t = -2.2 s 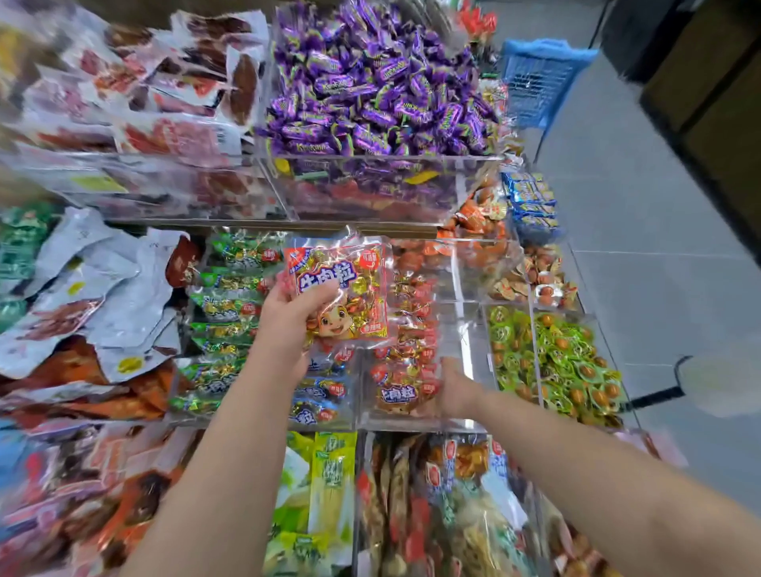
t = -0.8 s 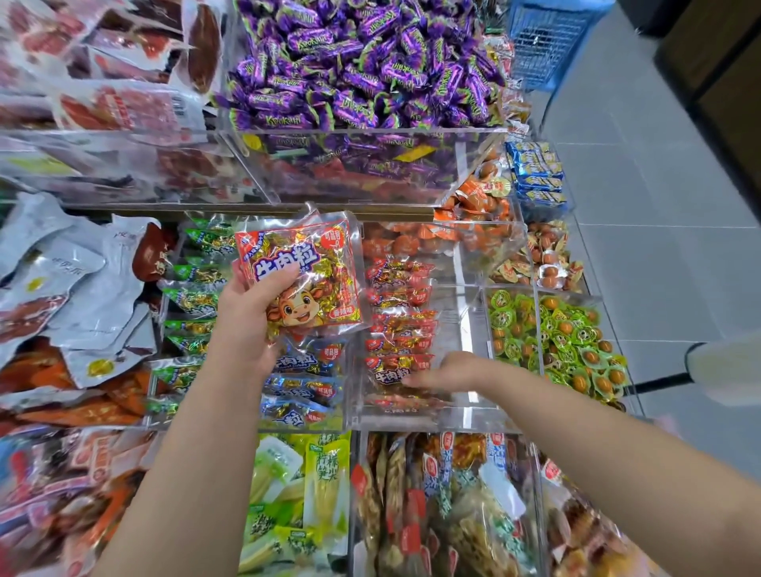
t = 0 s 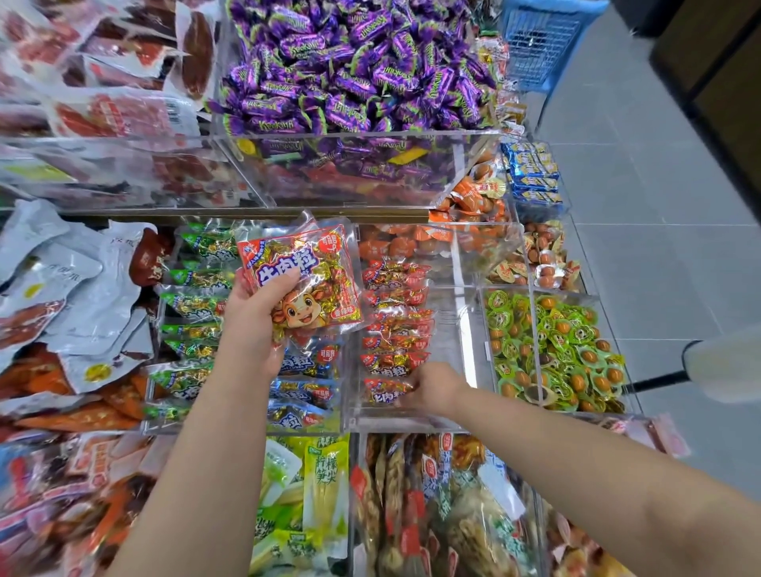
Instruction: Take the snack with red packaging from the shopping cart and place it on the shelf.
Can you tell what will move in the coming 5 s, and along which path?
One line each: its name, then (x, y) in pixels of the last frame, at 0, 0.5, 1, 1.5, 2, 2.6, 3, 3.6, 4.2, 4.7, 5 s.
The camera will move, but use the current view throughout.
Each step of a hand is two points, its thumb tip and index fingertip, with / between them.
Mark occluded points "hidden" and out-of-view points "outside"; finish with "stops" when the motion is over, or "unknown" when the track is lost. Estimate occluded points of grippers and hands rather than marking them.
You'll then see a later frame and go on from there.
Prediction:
red beef snack packet: (390, 388) (388, 391) (400, 406) stops
red beef snack packet: (302, 281) (301, 281) (299, 278) (297, 279) (301, 276) (305, 276) (343, 285) (469, 298) (448, 294) (450, 279) (449, 277)
red beef snack packet: hidden hidden hidden hidden hidden hidden hidden (399, 301) (369, 293) stops
left hand: (300, 273)/(285, 260) (298, 273)/(284, 266) (296, 271)/(283, 266) (296, 269)/(285, 262) (302, 268)/(291, 259) (305, 268)/(291, 259) (341, 277)/(334, 264) (414, 280)/(395, 266) (369, 258)/(348, 254) (372, 292)/(365, 284) (377, 288)/(369, 274)
right hand: (394, 400)/(410, 398) (389, 391)/(407, 389) (406, 299)/(426, 298) (441, 314)/(418, 335) (449, 331)/(429, 363) (440, 319)/(412, 347) (455, 301)/(451, 312) (488, 304)/(502, 285) (474, 287)/(464, 283) (473, 286)/(467, 265) (475, 278)/(462, 257)

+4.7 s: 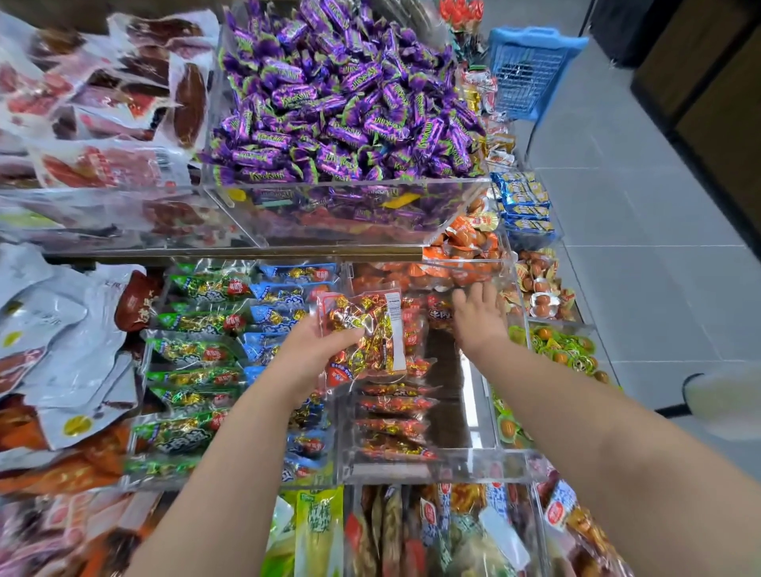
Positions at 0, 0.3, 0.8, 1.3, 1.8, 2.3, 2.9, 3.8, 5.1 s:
red beef snack packet: (361, 334) (366, 334) (369, 332) (424, 334) (426, 348) (458, 346) (441, 329) (449, 330) hidden
left hand: (366, 334)/(358, 325) (371, 332)/(363, 315) (371, 336)/(362, 315) (397, 337)/(408, 292) (401, 339)/(405, 328) (361, 322)/(326, 268) (352, 325)/(327, 268) (354, 328)/(329, 272) outside
right hand: (468, 321)/(462, 298) (470, 312)/(457, 291) (450, 319)/(464, 313) (457, 346)/(436, 342) (445, 354)/(470, 281) (482, 334)/(462, 323) (457, 331)/(451, 304) (441, 344)/(442, 331) outside

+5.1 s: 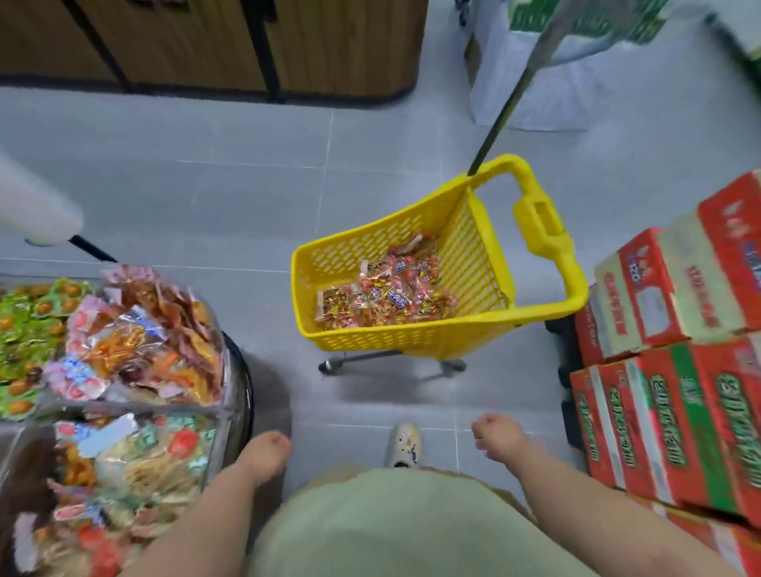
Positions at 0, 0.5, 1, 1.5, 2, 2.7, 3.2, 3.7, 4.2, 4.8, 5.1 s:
red beef snack packet: hidden hidden hidden hidden hidden hidden hidden (378, 292) (377, 272) (275, 222) (131, 290)
red beef snack packet: (398, 301) (398, 301) (398, 301) (398, 301) (405, 275) (386, 308) (368, 288) (332, 295) (327, 292) (230, 281) (86, 376)
red beef snack packet: (337, 306) (337, 306) (337, 306) (337, 306) (337, 306) (331, 323) (335, 307) (301, 312) (297, 304) (188, 304) (32, 426)
left hand: (283, 451)/(287, 457) (303, 341)/(305, 346) (296, 259)/(296, 262) (329, 290)/(334, 293) (360, 274)/(360, 282) (340, 290)/(335, 289) (354, 264)/(350, 284) (331, 277)/(321, 281) (326, 278)/(316, 276) (225, 274)/(187, 268) (65, 362)/(41, 394)
right hand: (485, 433)/(482, 435) (470, 362)/(469, 358) (437, 271)/(432, 272) (436, 294)/(434, 281) (413, 257)/(415, 259) (393, 300)/(402, 292) (366, 268)/(368, 266) (374, 284)/(392, 274) (378, 266)/(393, 258) (273, 227)/(274, 225) (152, 295)/(150, 283)

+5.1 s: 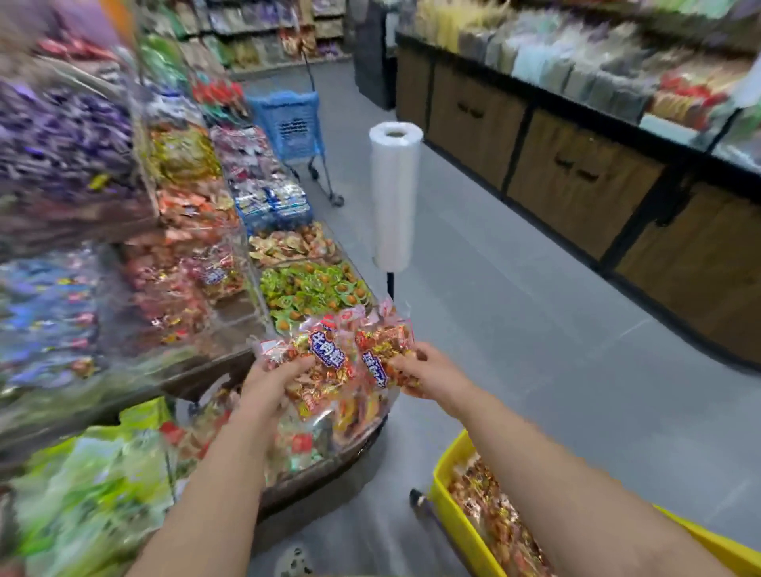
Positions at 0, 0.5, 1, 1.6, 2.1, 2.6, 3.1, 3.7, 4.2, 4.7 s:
red beef snack packet: (385, 352) (196, 319) (164, 271) (189, 262) (205, 274) (194, 260) hidden hidden hidden hidden
red beef snack packet: (319, 364) (128, 332) (66, 295) (92, 267) (87, 255) (91, 258) (134, 255) (209, 259) (221, 280) (218, 279)
red beef snack packet: hidden hidden hidden hidden hidden hidden (80, 255) (89, 260) (99, 263) (112, 264)
red beef snack packet: (278, 356) (50, 327) outside (23, 259) (20, 243) (25, 246) hidden hidden hidden hidden
left hand: (323, 361)/(298, 355) (96, 336)/(89, 327) (11, 282)/(1, 297) (69, 257)/(46, 257) (67, 242)/(42, 234) (72, 245)/(48, 241) (85, 244)/(91, 258) (93, 251)/(73, 253) (100, 255)/(86, 261) (106, 253)/(97, 263)
right hand: (390, 363)/(397, 355) (204, 326)/(226, 318) (177, 277)/(193, 268) (184, 288)/(216, 278) (215, 267)/(215, 264) (204, 243)/(200, 242) (119, 265)/(111, 244) (194, 258)/(202, 239) (225, 281)/(212, 270) (217, 283)/(203, 260)

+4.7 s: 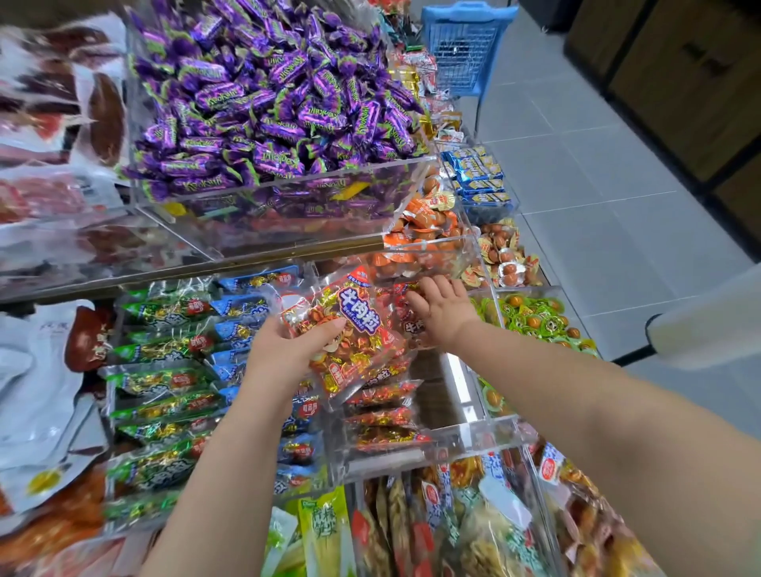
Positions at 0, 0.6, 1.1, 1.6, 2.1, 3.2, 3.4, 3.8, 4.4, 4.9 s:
red beef snack packet: (345, 327) (446, 298) (419, 301) (418, 309) hidden hidden hidden hidden hidden hidden
red beef snack packet: hidden (328, 334) (325, 329) (336, 319) (413, 313) (420, 345) (427, 336) (419, 337) (423, 337) (432, 345)
left hand: (349, 320)/(316, 312) (328, 300)/(303, 297) (315, 318)/(310, 312) (321, 324)/(308, 318) (362, 308)/(355, 317) (325, 339)/(287, 290) (325, 338)/(286, 292) (325, 339)/(288, 292) (324, 336)/(290, 294) (440, 464)/(452, 475)
right hand: (425, 327)/(409, 288) (444, 297)/(441, 260) (432, 332)/(405, 311) (440, 335)/(414, 288) (421, 337)/(413, 310) (424, 367)/(403, 311) (429, 347)/(427, 300) (431, 352)/(410, 297) (415, 358)/(423, 299) (492, 493)/(476, 479)

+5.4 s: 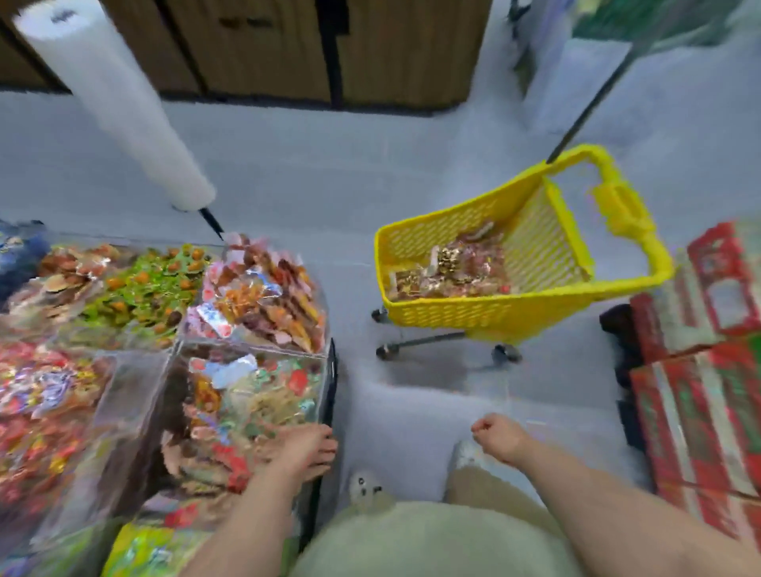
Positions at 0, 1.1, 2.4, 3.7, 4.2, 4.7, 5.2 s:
red beef snack packet: hidden (494, 257) (477, 245) (434, 240) (419, 229) hidden hidden
red beef snack packet: hidden hidden hidden (463, 237) (432, 243) (426, 265) (425, 255)
red beef snack packet: hidden hidden hidden hidden (487, 240) (476, 284) (477, 260)
left hand: (330, 434)/(333, 437) (431, 265)/(432, 268) (463, 237)/(454, 241) (431, 243)/(430, 241) (433, 227)/(421, 248) (430, 262)/(420, 265) (430, 254)/(424, 258)
right hand: (481, 435)/(481, 445) (546, 297)/(544, 298) (475, 222)/(475, 230) (482, 229)/(484, 231) (449, 252)/(460, 247) (493, 288)/(496, 278) (495, 255)/(496, 258)

